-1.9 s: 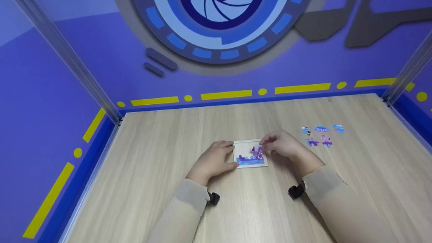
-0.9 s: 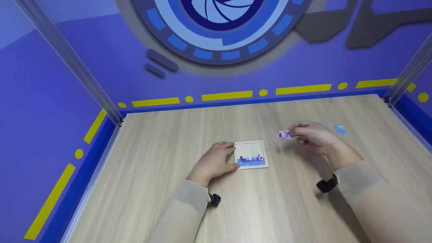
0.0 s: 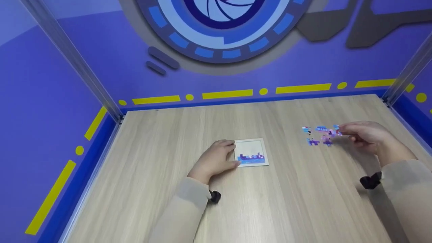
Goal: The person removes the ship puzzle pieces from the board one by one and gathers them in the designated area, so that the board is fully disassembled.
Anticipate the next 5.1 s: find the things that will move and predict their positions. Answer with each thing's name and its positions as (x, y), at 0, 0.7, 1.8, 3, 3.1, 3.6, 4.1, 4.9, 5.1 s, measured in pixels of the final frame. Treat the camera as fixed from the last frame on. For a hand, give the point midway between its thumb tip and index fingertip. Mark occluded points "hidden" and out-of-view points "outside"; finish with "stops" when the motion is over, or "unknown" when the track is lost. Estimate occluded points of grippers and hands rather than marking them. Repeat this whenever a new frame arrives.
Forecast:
purple and pink puzzle piece: (334, 133) (342, 138) (345, 142) stops
right hand: (339, 130) (345, 136) (349, 141) (296, 127) (290, 127) (265, 132) (252, 144) (249, 160) (249, 162)

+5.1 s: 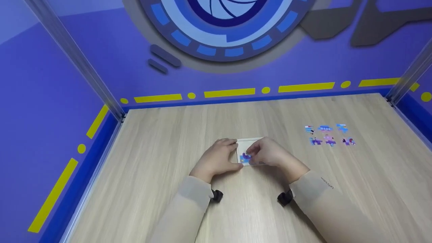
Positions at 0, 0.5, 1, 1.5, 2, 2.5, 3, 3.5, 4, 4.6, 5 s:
blue corner puzzle piece with purple tab: (245, 159) (245, 158) (245, 158) (245, 158) (245, 158) (245, 157) (245, 158) (244, 158) (244, 157) (248, 152) (268, 146)
right hand: (251, 161) (251, 162) (250, 162) (250, 162) (250, 161) (250, 160) (250, 161) (249, 159) (249, 158) (253, 151) (273, 145)

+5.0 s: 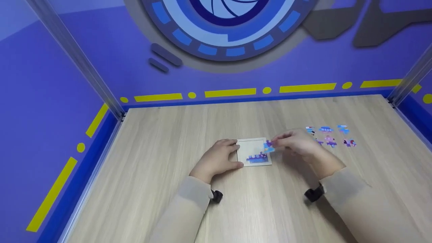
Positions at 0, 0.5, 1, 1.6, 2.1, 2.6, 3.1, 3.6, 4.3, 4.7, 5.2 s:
blue corner puzzle piece with purple tab: (269, 146) (305, 146) (322, 153) (322, 157) stops
right hand: (273, 146) (307, 145) (325, 152) (326, 156) (327, 157) (327, 157) (321, 154) (293, 143) (263, 147) (259, 153) (258, 160)

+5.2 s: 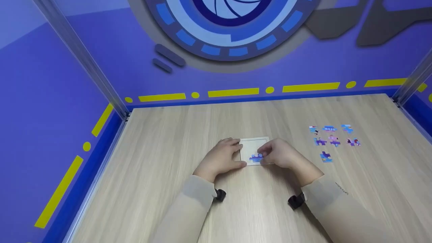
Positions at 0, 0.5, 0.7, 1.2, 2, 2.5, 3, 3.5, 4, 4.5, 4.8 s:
blue ship hull edge puzzle piece: (257, 159) (256, 159) (257, 158) (256, 158) (255, 158) (257, 152) (274, 146) (310, 143) (336, 152) (343, 156) (343, 156)
right hand: (261, 159) (262, 161) (263, 161) (263, 159) (262, 159) (262, 154) (282, 148) (316, 146) (344, 153) (348, 157) (347, 157)

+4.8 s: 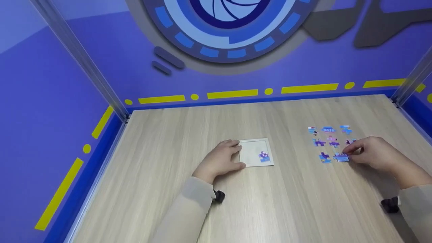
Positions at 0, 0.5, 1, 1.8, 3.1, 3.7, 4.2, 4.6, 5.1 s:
blue corner puzzle piece with lifebuoy: (264, 157) (264, 157) (264, 157) (264, 157) (264, 157) (264, 156) (263, 152) (268, 146) (285, 142)
right hand: (346, 158) (345, 155) (329, 150) (281, 145) (268, 160) (268, 160) (267, 157) (271, 152) (290, 149)

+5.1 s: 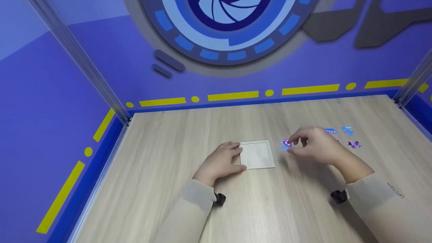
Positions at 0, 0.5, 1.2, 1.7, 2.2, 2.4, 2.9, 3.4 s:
blue corner puzzle piece with lifebuoy: (286, 144) (315, 145) (357, 150) (361, 155) stops
right hand: (291, 151) (318, 152) (360, 157) (365, 161) stops

